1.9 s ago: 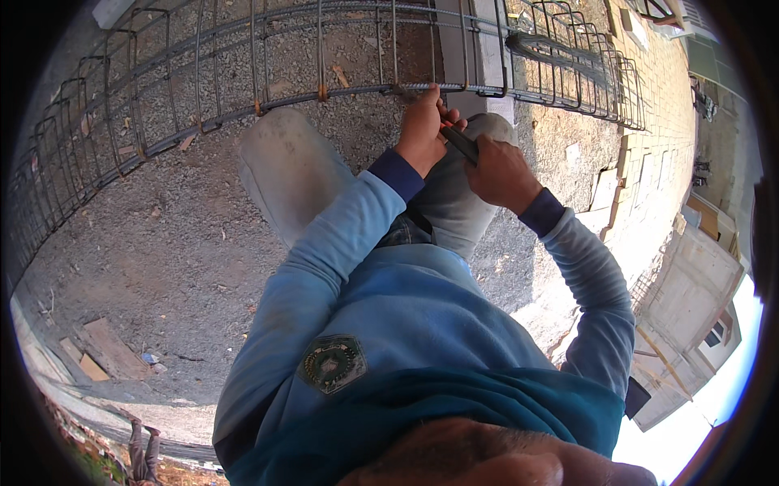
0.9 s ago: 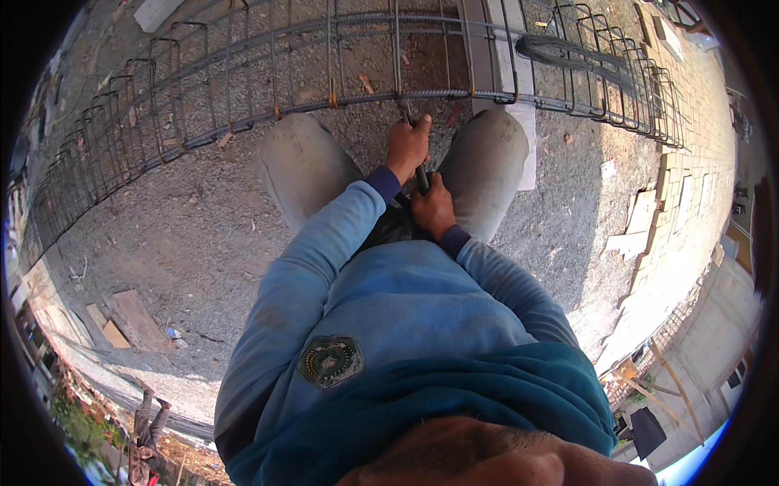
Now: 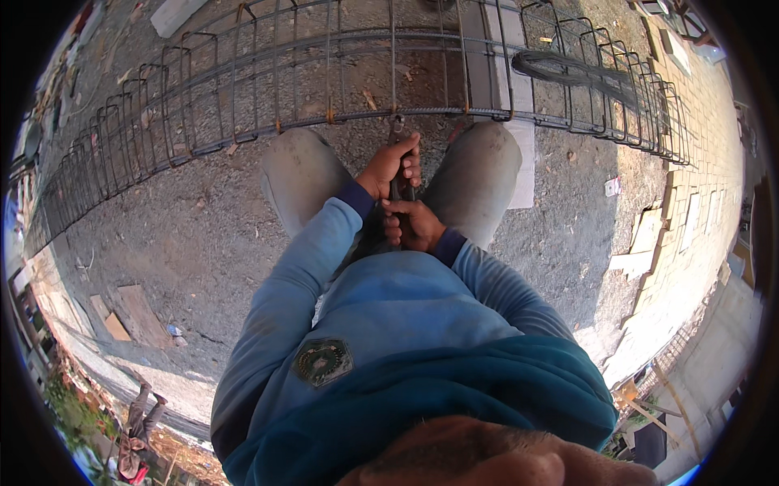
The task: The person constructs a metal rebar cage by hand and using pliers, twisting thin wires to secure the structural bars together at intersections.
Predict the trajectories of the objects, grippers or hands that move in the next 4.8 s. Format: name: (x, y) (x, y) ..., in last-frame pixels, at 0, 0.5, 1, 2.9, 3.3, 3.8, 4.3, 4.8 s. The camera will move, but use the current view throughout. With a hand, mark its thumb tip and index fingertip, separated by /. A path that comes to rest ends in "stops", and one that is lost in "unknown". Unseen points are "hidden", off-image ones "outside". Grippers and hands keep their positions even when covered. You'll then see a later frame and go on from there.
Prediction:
pliers with orange-banded dark handles: (403, 180) (429, 161) (447, 136) (501, 94) stops
left hand: (416, 134)/(413, 152) (413, 120)/(428, 140) (441, 124)/(444, 135) (377, 55)/(371, 48) (374, 46)/(369, 42) (378, 32)/(370, 41) (380, 31)/(373, 39) (382, 33)/(376, 37)
right hand: (386, 202)/(388, 208) (409, 198)/(410, 207) (450, 179)/(453, 192) (484, 164)/(481, 169) (490, 123)/(493, 128) (449, 63)/(455, 80) (456, 40)/(458, 42) (453, 26)/(457, 24)

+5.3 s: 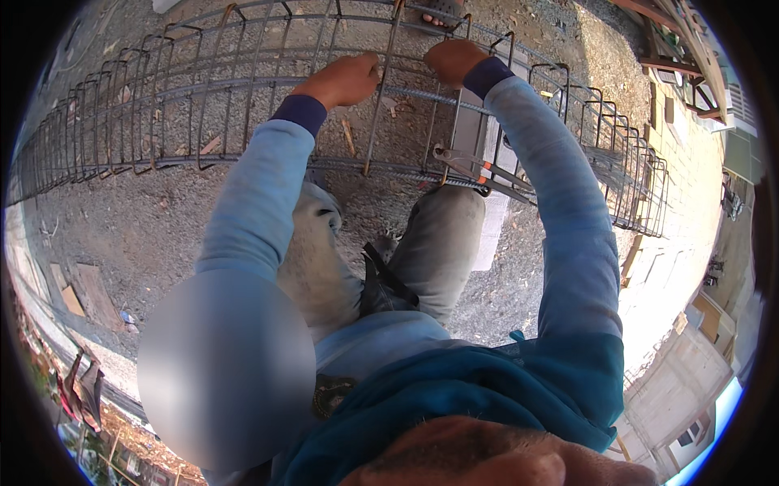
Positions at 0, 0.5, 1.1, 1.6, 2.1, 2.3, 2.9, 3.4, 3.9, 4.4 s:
left hand: (377, 73)/(373, 68) (373, 110)/(375, 81) (381, 96)/(379, 91) (382, 97)/(375, 92) (389, 97)/(379, 88) (386, 99)/(374, 86) (378, 75)/(370, 76) stops
right hand: (444, 70)/(442, 67) (404, 91)/(395, 91) (401, 81)/(403, 80) (402, 85)/(403, 82) (401, 89)/(399, 87) (395, 85)/(398, 90) (389, 85)/(394, 82) (408, 70)/(400, 86) (394, 75)/(397, 88) (383, 88)/(394, 91)

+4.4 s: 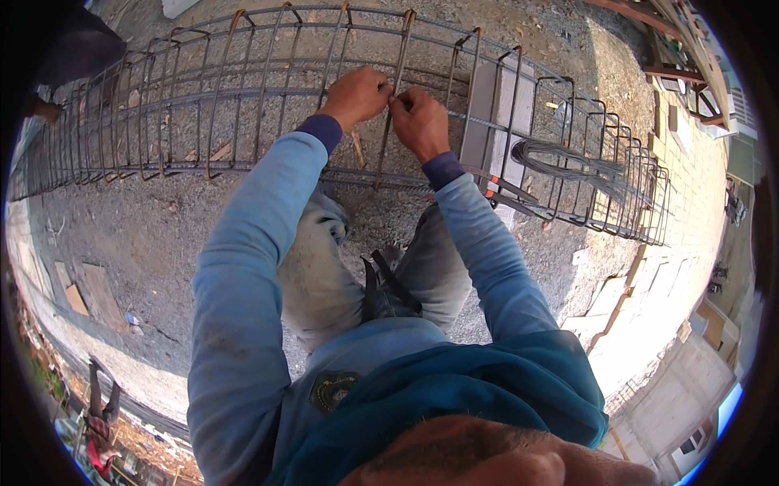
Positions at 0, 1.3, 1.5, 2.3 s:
left hand: (389, 88)/(383, 87) (391, 69)/(393, 95) (396, 101)/(383, 104) (394, 99)/(380, 96)

